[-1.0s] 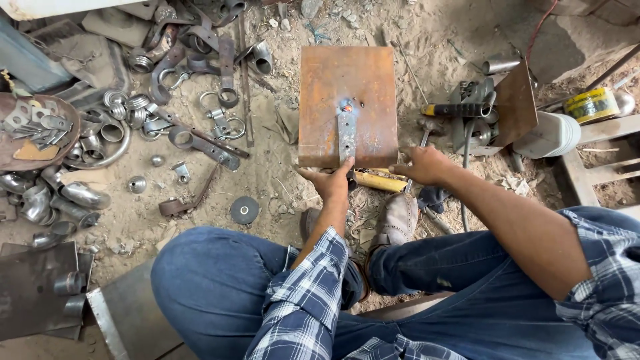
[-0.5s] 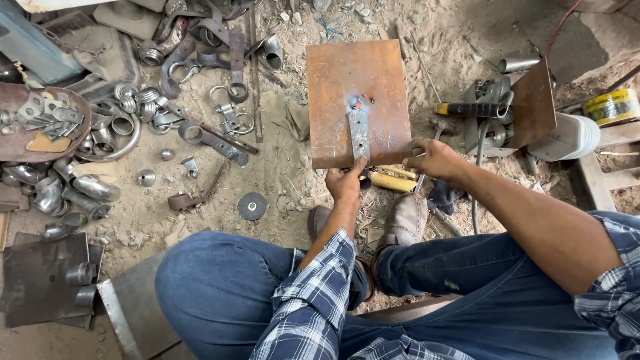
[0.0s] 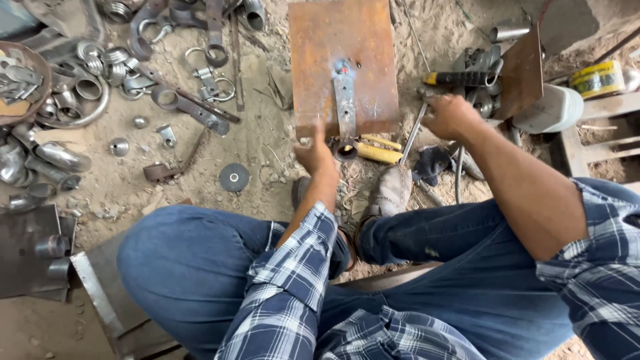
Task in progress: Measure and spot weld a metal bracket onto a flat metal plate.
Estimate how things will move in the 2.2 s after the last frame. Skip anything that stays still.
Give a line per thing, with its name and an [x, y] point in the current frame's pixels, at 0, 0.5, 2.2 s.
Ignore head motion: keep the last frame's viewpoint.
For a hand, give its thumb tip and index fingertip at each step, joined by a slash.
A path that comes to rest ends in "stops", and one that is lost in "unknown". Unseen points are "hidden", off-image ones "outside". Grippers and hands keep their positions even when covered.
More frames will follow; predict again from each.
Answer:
left hand: [325, 123]/[310, 135] [332, 57]/[325, 54] [346, 89]/[358, 72]
right hand: [417, 124]/[423, 111] [440, 119]/[441, 97] [597, 127]/[592, 117]

